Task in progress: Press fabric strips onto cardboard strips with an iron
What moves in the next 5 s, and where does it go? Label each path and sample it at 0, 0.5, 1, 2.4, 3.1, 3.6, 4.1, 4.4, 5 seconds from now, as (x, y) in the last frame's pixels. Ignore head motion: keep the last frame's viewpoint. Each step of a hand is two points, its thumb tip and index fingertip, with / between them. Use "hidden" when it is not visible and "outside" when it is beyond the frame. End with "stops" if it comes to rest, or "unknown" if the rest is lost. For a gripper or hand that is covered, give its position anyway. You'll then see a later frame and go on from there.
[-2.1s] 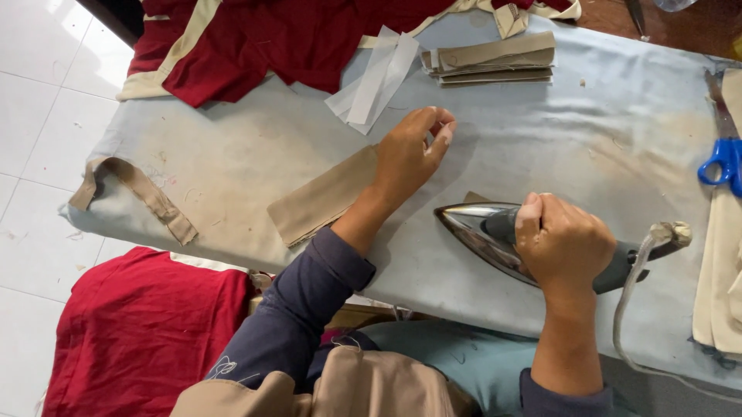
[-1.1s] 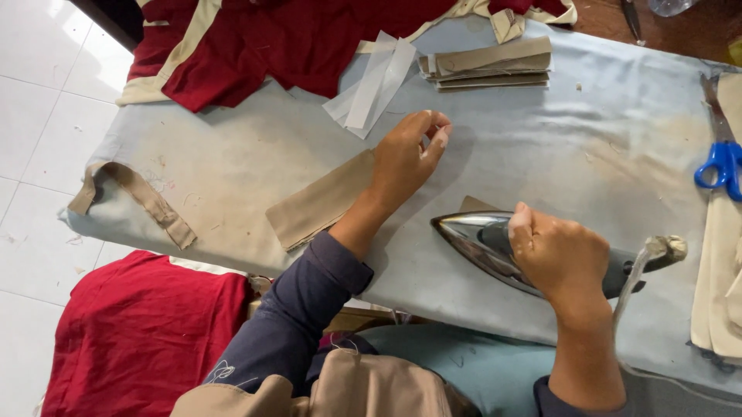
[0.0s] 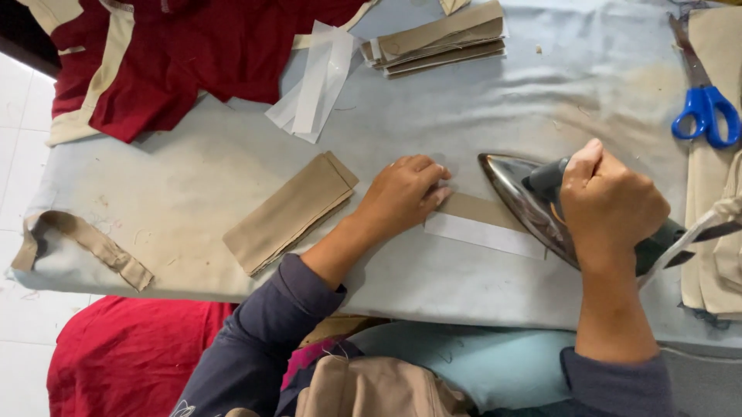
gray electric iron: (570, 214) (605, 185) (605, 185) (595, 217) (516, 233) (502, 232) (500, 241) (514, 236) (539, 250)
tan fabric strip with white backing: (481, 222) (487, 224) (476, 220) (488, 237) hidden hidden hidden hidden (435, 225)
left hand: (444, 190)/(443, 179) (443, 200)/(446, 192) (442, 204)/(445, 197) (421, 242)/(437, 236) (398, 129)/(404, 141) (387, 114)/(392, 112) (384, 114)/(389, 113) (387, 118)/(391, 116) (421, 165)/(421, 169)
right hand: (601, 147)/(594, 180) (535, 178)/(522, 165) (506, 211)/(503, 200) (592, 178)/(629, 197) (477, 212)/(518, 220) (461, 213)/(498, 201) (455, 228)/(495, 214) (466, 212)/(507, 202) (507, 209)/(549, 232)

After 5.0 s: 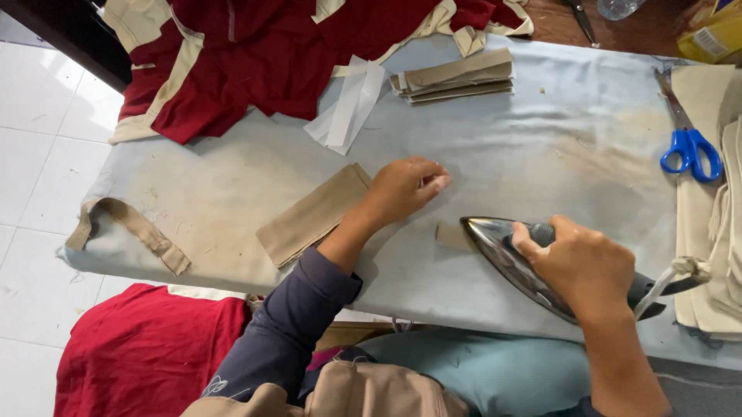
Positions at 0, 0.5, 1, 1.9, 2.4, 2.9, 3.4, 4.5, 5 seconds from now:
gray electric iron: (554, 266) (571, 252) (521, 241) (551, 265) (572, 227) (577, 212) (575, 217) hidden hidden
tan fabric strip with white backing: (454, 237) (487, 235) (481, 240) (471, 247) (524, 245) (537, 236) (511, 65) (476, 67) (476, 67)
tan fabric strip: (313, 214) (313, 214) (313, 214) (313, 214) (313, 214) (313, 214) hidden (327, 222) (325, 225)
left hand: (445, 180)/(444, 184) (449, 235)/(452, 218) (453, 167)/(458, 163) (456, 190)/(456, 188) (480, 232)/(481, 215) (484, 214)/(477, 213) (466, 65)/(467, 62) (314, 235)/(307, 212) (309, 239)/(299, 218)
right hand: (523, 226)/(563, 250) (552, 202)/(582, 231) (509, 227)/(543, 251) (534, 228)/(566, 253) (578, 176)/(597, 198) (594, 154)/(615, 190) (593, 159)/(616, 191) unknown

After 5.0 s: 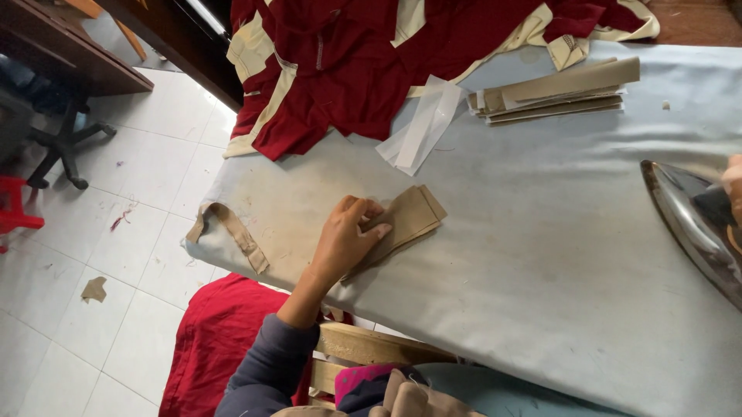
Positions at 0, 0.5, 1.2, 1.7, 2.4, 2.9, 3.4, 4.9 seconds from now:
tan fabric strip: (401, 220) (401, 211) (407, 212) (586, 223) (595, 239) (595, 244) (597, 243) (607, 246)
white backing strip: hidden hidden hidden hidden hidden (453, 70) (464, 43) (599, 268)
left hand: (385, 231)/(378, 211) (392, 224)/(390, 224) (400, 224)/(398, 225) (541, 214)/(540, 216) (524, 228)/(531, 232) (458, 113)/(451, 95) (442, 88)/(446, 81) (545, 235)/(531, 242)

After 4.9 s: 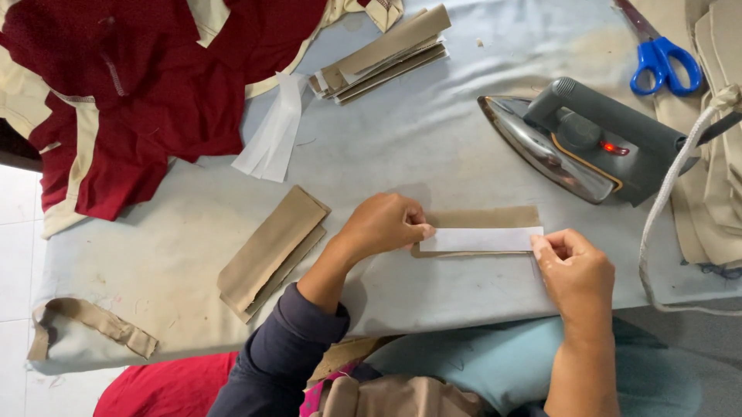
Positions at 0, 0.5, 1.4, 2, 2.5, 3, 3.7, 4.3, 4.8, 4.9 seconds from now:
gray electric iron: (576, 141) (576, 141) (576, 141) (576, 141) (576, 141) (576, 141) (581, 160) (566, 239) (506, 233) (496, 231)
white backing strip: (481, 240) (479, 242) (479, 245) (479, 246) (478, 247) (483, 249) (480, 251) (441, 251) hidden hidden
left hand: (426, 230)/(416, 241) (422, 237)/(412, 243) (423, 241)/(411, 245) (421, 243)/(409, 247) (420, 243)/(409, 246) (424, 247)/(403, 244) (418, 247)/(400, 245) (417, 246)/(402, 245) (382, 153)/(365, 175) (377, 148)/(364, 167)
right hand: (539, 242)/(541, 253) (534, 245)/(539, 256) (532, 247)/(539, 258) (532, 245)/(546, 251) (532, 246)/(546, 251) (551, 235)/(562, 237) (541, 118)/(597, 120) (522, 244)/(574, 239) (451, 224)/(499, 231) (440, 224)/(484, 229)

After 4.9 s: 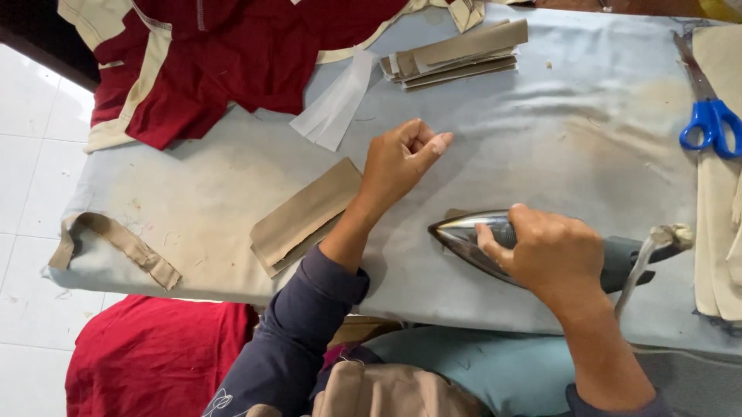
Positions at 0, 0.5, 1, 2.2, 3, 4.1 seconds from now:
gray electric iron: (531, 248) (522, 256) (521, 255) (560, 275) (511, 256) (534, 254)
left hand: (447, 140)/(426, 156) (438, 129)/(428, 141) (437, 124)/(428, 136) (436, 127)/(413, 150) (429, 120)/(419, 136) (439, 129)/(427, 140)
right hand: (483, 228)/(527, 242) (477, 230)/(517, 231) (470, 236)/(511, 235) (519, 254)/(559, 276) (465, 238)/(497, 239) (504, 218)/(526, 237)

